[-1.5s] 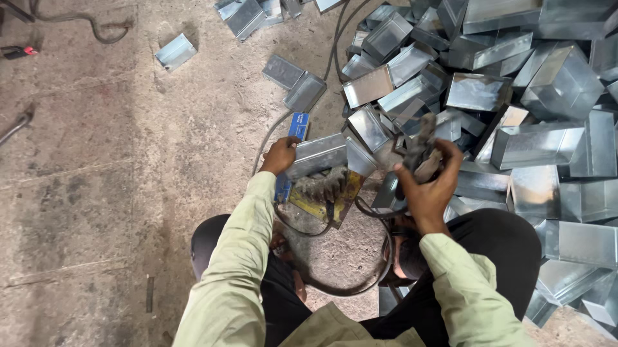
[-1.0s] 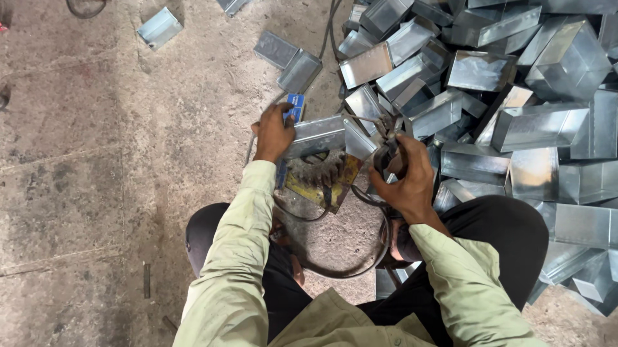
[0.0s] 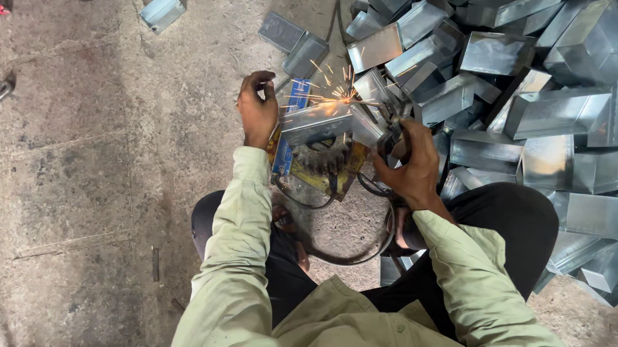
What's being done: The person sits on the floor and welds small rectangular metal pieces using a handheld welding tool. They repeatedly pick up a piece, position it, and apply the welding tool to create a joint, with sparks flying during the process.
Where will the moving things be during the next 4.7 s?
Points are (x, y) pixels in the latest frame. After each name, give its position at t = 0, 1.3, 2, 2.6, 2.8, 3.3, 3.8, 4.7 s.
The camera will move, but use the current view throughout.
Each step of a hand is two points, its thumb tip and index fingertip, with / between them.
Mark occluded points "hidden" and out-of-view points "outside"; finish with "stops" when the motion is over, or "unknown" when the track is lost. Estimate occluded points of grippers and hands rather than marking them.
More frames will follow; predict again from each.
welding electrode holder with rod: (393, 135) (339, 138) (333, 142) (348, 134) (402, 117) (440, 121) (438, 123) (404, 137)
folded galvanized metal piece: (317, 123) (317, 123) (317, 123) (317, 123) (317, 123) (327, 108) (326, 126) (323, 107)
left hand: (269, 83)/(270, 74) (217, 74)/(209, 65) (214, 74)/(210, 66) (210, 74)/(200, 66) (253, 76)/(244, 61) (323, 119)/(327, 110) (304, 125)/(309, 115) (316, 128)/(318, 108)
right hand: (376, 151)/(402, 121) (330, 164)/(349, 128) (325, 165)/(340, 132) (334, 158)/(359, 125) (377, 135)/(418, 108) (410, 134)/(460, 113) (411, 136)/(460, 114) (387, 158)/(416, 125)

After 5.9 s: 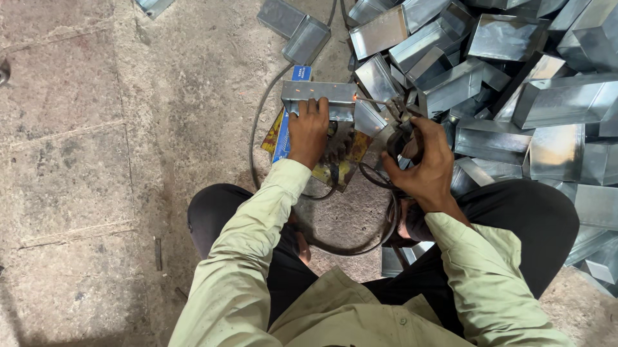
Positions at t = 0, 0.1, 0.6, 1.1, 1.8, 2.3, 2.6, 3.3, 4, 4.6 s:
welding electrode holder with rod: (403, 137) (403, 136) (431, 135) (414, 127) (399, 133) (400, 132) (400, 130) (399, 128) (400, 128) (418, 108)
left hand: (318, 118)/(320, 107) (318, 117)/(320, 106) (317, 121)/(322, 108) (317, 121)/(321, 110) (321, 121)/(321, 114) (321, 125)/(320, 121) (320, 125)/(319, 122) (322, 125)/(319, 121) (322, 132)/(323, 112) (324, 127)/(318, 112)
right hand: (386, 151)/(415, 118) (386, 151)/(415, 118) (425, 126)/(448, 116) (399, 138)/(425, 113) (386, 152)/(411, 120) (385, 152)/(411, 118) (386, 152)/(412, 118) (384, 150)/(410, 118) (385, 150)/(406, 118) (396, 134)/(435, 102)

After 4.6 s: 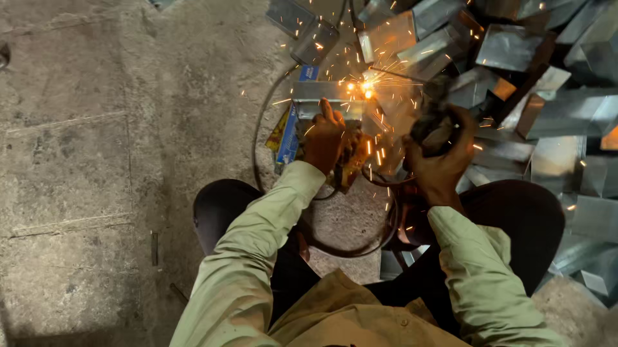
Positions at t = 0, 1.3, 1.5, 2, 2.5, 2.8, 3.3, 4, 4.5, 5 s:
welding electrode holder with rod: (432, 116) (338, 130) (338, 128) (345, 124) (373, 108) (389, 98) (448, 109) (542, 147) (559, 125) (524, 115)
folded galvanized metal piece: (328, 98) (343, 104) (341, 103) (337, 105) (334, 108) (320, 100) (323, 118) hidden hidden hidden
folded galvanized metal piece: (399, 158) (399, 158) (399, 158) (399, 158) (399, 158) (399, 158) (399, 158) (399, 158) (401, 152) (404, 138)
left hand: (333, 129)/(328, 114) (367, 138)/(360, 124) (366, 136)/(359, 120) (356, 146)/(348, 127) (354, 137)/(348, 114) (326, 118)/(323, 103) (321, 110)/(319, 111) (309, 32)/outside (401, 142)/(387, 127) (407, 143)/(396, 132)
right hand: (408, 140)/(449, 110) (329, 158)/(346, 118) (329, 157)/(346, 115) (329, 150)/(347, 121) (351, 132)/(388, 98) (368, 116)/(412, 86) (418, 123)/(470, 102) (571, 140)/(539, 127) (593, 122)/(542, 113) (551, 111)/(513, 107)

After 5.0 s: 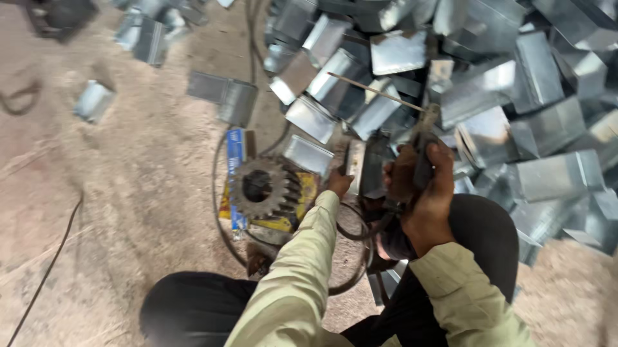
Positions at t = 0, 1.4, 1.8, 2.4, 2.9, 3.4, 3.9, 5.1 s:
welding electrode holder with rod: (419, 154) (288, 193) (285, 188) (284, 190) (287, 188) (261, 196) (235, 205) (217, 216)
folded galvanized metal piece: (353, 168) (241, 184) (228, 188) (205, 208) stops
left hand: (357, 172)/(345, 164) (241, 191)/(225, 162) (211, 172)/(198, 153) (155, 166)/(129, 155) (155, 166)/(131, 156) (152, 165)/(131, 156) (97, 183)/(71, 181) (100, 185)/(74, 184)
right hand: (437, 147)/(409, 146) (285, 213)/(291, 177) (278, 204)/(286, 173) (281, 209)/(287, 174) (284, 208)/(284, 176) (287, 194)/(281, 169) (239, 228)/(235, 195) (225, 240)/(219, 209)

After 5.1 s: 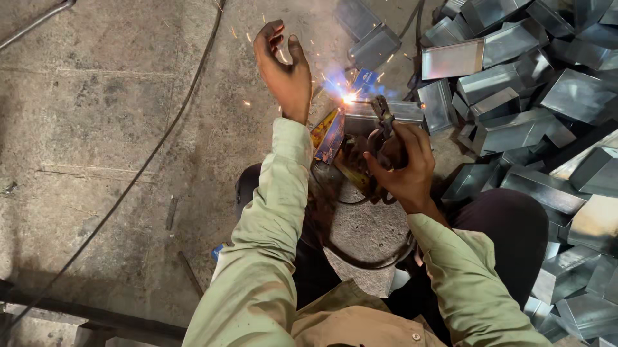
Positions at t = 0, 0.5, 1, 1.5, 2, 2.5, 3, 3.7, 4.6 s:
welding electrode holder with rod: (382, 128) (434, 117) (478, 123) (510, 140) (510, 143) (478, 148) (462, 152) (465, 147) (464, 143)
folded galvanized metal piece: (382, 116) (382, 116) (381, 119) (374, 117) (380, 126) (380, 105) (383, 101) (379, 100) hidden
left hand: (293, 40)/(278, 25) (311, 48)/(301, 32) (366, 120)/(372, 101) (378, 129)/(376, 118) (360, 108)/(364, 107) (369, 116)/(372, 109) (367, 120)/(373, 109) (365, 136)/(364, 136) (373, 138)/(370, 137)
right hand: (369, 153)/(395, 123) (409, 138)/(452, 117) (448, 140)/(502, 120) (479, 153)/(536, 136) (481, 156)/(535, 140) (453, 165)/(502, 143) (441, 167)/(481, 139) (445, 162)/(486, 138) (442, 157)/(474, 136)

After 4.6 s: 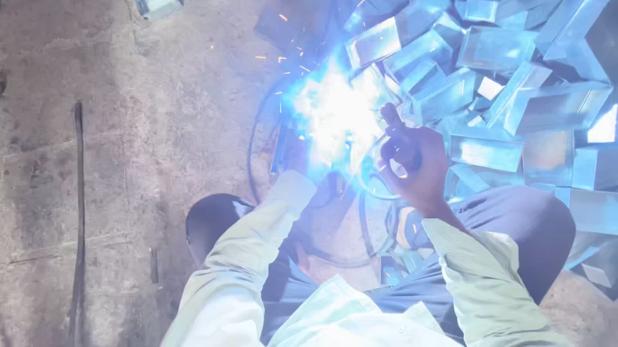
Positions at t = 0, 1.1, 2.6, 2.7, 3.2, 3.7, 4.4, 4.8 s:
welding electrode holder with rod: (397, 140) (315, 137) (398, 119) (418, 119) (507, 127) (534, 125) (488, 98) (482, 109)
folded galvanized metal piece: hidden (329, 113) (329, 122) (330, 123) (273, 23) hidden hidden hidden
left hand: (328, 148)/(325, 147) (353, 148)/(358, 140) (331, 121)/(330, 113) (328, 121)/(327, 117) (225, 7)/outside (391, 133)/(380, 108) (456, 149)/(452, 136) (421, 138)/(422, 136)
right hand: (382, 157)/(403, 131) (311, 160)/(326, 128) (378, 137)/(415, 109) (398, 134)/(440, 111) (484, 137)/(530, 122) (523, 127)/(557, 114) (469, 106)/(507, 92) (474, 107)/(511, 92)

